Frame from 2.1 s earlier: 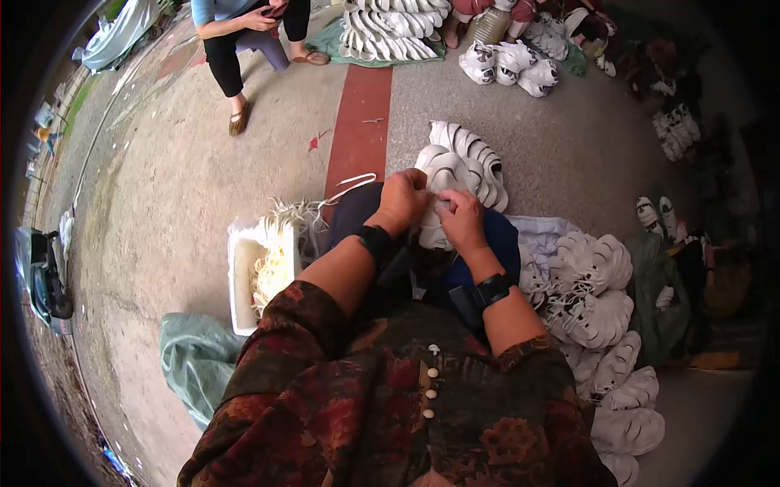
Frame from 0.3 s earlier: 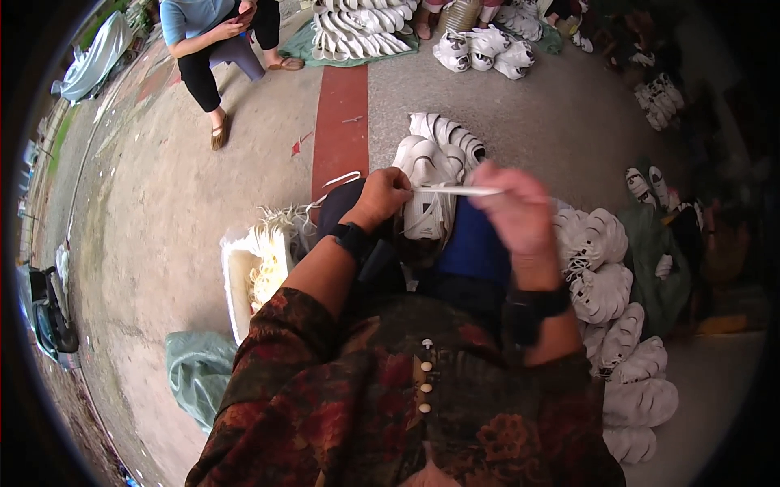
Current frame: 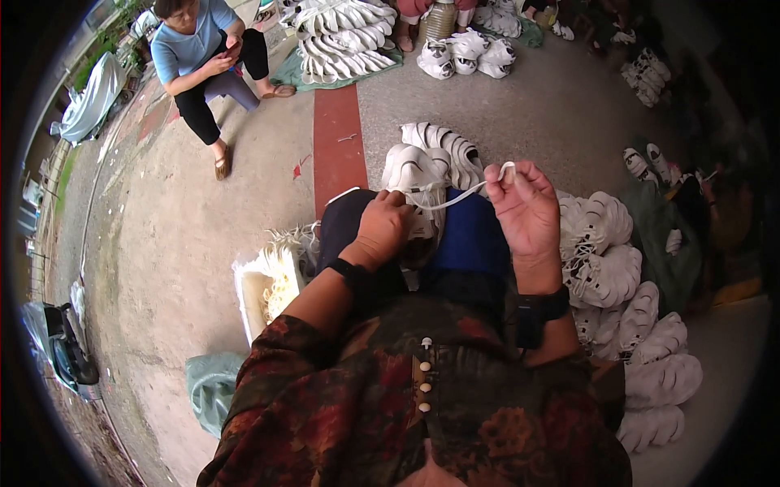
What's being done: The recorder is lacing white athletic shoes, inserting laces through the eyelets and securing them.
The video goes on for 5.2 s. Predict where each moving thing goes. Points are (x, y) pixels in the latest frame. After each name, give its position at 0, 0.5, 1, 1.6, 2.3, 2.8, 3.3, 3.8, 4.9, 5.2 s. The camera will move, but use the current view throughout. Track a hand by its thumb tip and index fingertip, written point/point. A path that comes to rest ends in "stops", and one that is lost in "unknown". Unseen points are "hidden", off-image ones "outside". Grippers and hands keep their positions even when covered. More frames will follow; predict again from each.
white shoelace: (448, 202) (436, 206) (422, 210) (424, 240) (570, 192) (508, 224) (504, 235) (463, 246) (393, 222) (389, 224)
left hand: (410, 220)/(406, 214) (427, 252)/(436, 244) (416, 204)/(415, 201) (424, 243)/(422, 245) (409, 232)/(413, 212) (403, 190)/(402, 184) (401, 184)/(400, 183) (386, 176)/(391, 180) (431, 242)/(431, 243) (431, 239)/(431, 243)
right hand: (523, 176)/(515, 170) (449, 203)/(445, 198) (432, 217)/(431, 220) (426, 247)/(429, 255) unknown

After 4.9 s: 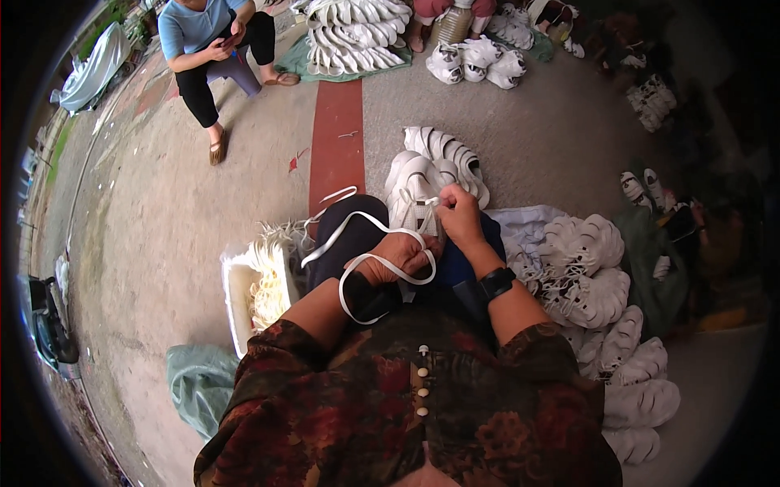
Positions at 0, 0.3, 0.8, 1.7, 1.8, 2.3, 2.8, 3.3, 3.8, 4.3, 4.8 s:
white athletic shoe: (414, 197) (415, 202) (405, 198) (414, 202) (410, 196) (429, 205) (429, 205) (418, 202) (410, 211) stops
white shoelace: (396, 231) (392, 234) (407, 245) (402, 261) (386, 260) (391, 209) (384, 215) (423, 204) (416, 202) (387, 213) (399, 211)
left hand: (435, 257)/(434, 257) (435, 254)/(433, 257) (446, 232)/(440, 261) (457, 291)/(443, 285) (455, 288)/(440, 288) (324, 195)/(335, 220) (288, 284)/(284, 282) (406, 216)/(405, 202) (362, 217)/(356, 220) (264, 276)/(263, 275) (254, 330)/(252, 332)
right hand: (440, 205)/(441, 197) (431, 203)/(432, 207) (412, 194)/(427, 196) (423, 220)/(423, 212) (416, 212)/(411, 203) (464, 188)/(465, 194) (547, 229)/(540, 234) (454, 220)/(448, 202) (453, 211)/(446, 209) (564, 269)/(565, 264) (558, 282)/(558, 278)

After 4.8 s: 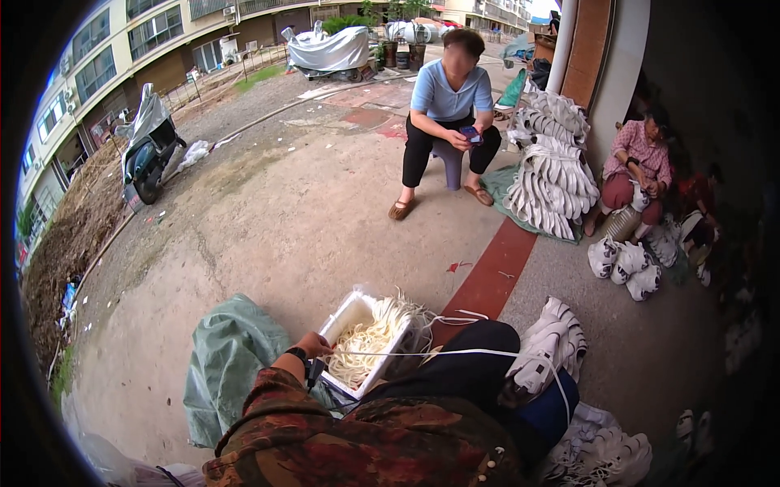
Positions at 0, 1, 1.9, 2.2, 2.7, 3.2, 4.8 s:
white athletic shoe: (537, 359) (537, 359) (540, 355) (546, 349) (550, 346) (551, 343) (544, 357)
white shoelace: (512, 354) (540, 356) (534, 357) (534, 353) (551, 359) (556, 362) (563, 359)
left hand: (332, 353)/(329, 352) (526, 351)/(523, 352) (524, 367)/(520, 368) (527, 367)/(526, 363) (527, 362)/(531, 360) (534, 367)/(532, 363) (534, 335)/(531, 332)
right hand: (579, 476)/(581, 473) (556, 370)/(556, 374) (546, 360)/(547, 360) (533, 370)/(536, 368) (538, 365)/(537, 366) (539, 362)/(540, 365) (545, 366)/(544, 367)

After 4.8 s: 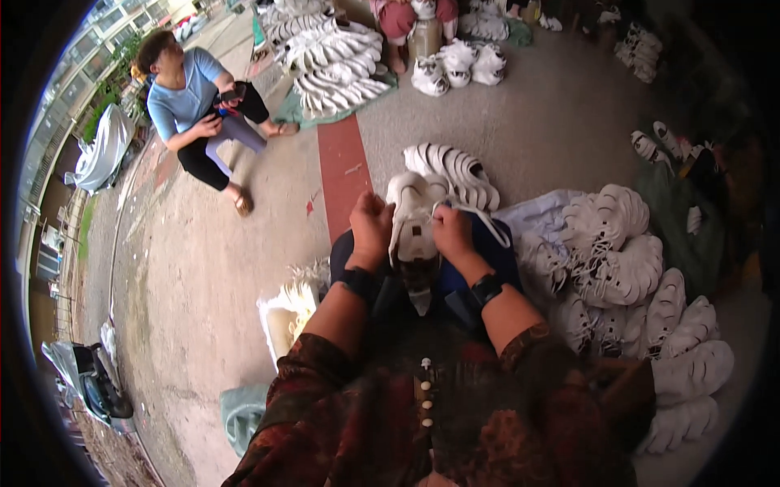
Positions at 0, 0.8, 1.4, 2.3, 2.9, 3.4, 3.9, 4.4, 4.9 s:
white athletic shoe: (414, 225) (411, 209) (407, 206) (410, 216) (408, 220) (412, 212) stops
white shoelace: (445, 205) (451, 213) (438, 210) (431, 221) (398, 223) (408, 225) (417, 225) (408, 219) (442, 219)
left hand: (394, 212)/(388, 212) (428, 228)/(424, 226) (434, 231)/(428, 229) (414, 235)/(410, 233) (376, 236)/(380, 233) (406, 218)/(403, 216) (409, 218)/(407, 218) (405, 222)/(399, 226) (408, 231)/(401, 233)
right hand: (437, 224)/(437, 225) (431, 222)/(436, 225) (436, 221)/(438, 222) (437, 224)/(441, 223) (412, 231)/(415, 230) (417, 235)/(415, 224) (419, 232)/(414, 221) (414, 235)/(411, 224) (416, 236)/(409, 230)

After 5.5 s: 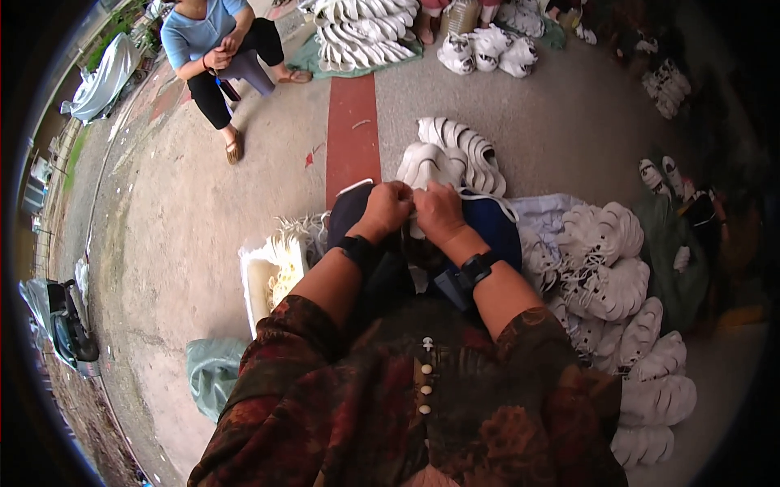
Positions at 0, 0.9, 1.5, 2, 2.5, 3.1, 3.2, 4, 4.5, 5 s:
white athletic shoe: (422, 183) (429, 204) stops
white shoelace: (453, 192) (430, 204) stops
left hand: (411, 201)/(409, 197) (262, 240)/(259, 239) (397, 195)/(393, 184) (423, 196)/(419, 200) (406, 200)/(397, 198) (380, 231)/(376, 229) (377, 235)/(373, 233) (321, 232)/(320, 232) (255, 306)/(255, 309) (380, 231)/(378, 236)
right hand: (421, 200)/(421, 200) (594, 242)/(598, 250) (472, 201)/(473, 194) (449, 189)/(449, 196) (458, 200)/(459, 208) (489, 226)/(495, 230) (492, 226)/(494, 227) (538, 243)/(536, 240) (562, 322)/(558, 325) (476, 232)/(479, 233)

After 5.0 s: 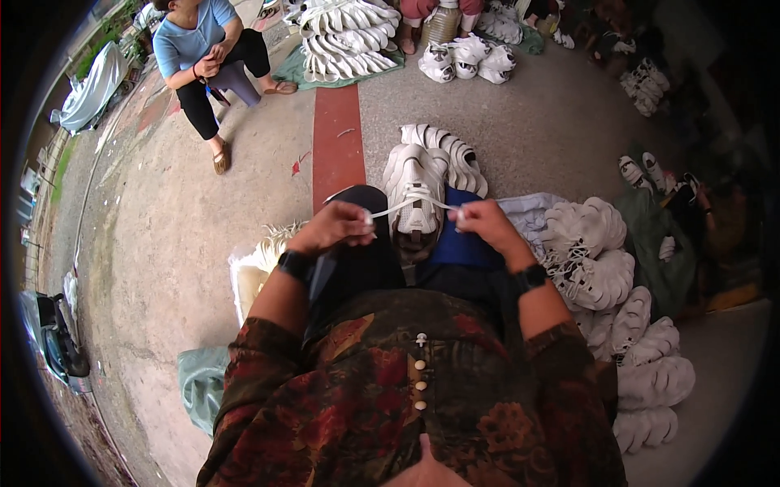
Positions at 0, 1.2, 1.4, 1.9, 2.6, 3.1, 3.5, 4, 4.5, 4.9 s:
white athletic shoe: (416, 200) (414, 195) (410, 195) (410, 188) (407, 184) (409, 182) (412, 195) stops
left hand: (370, 225)/(368, 230) (395, 195)/(393, 202) (394, 200)/(392, 204) (395, 201)/(391, 203) (403, 208)/(398, 209) (392, 204)/(392, 203) (393, 207)/(393, 204) (408, 209)/(410, 205) (404, 215)/(404, 211) (406, 216)/(400, 212)
right hand: (462, 224)/(464, 225) (435, 206)/(434, 201) (437, 202)/(435, 198) (415, 209)/(414, 202) (410, 204)/(410, 202) (404, 205)/(405, 204) (428, 219)/(430, 221) (430, 208)/(432, 204) (433, 207)/(434, 207) (428, 228)/(425, 229)

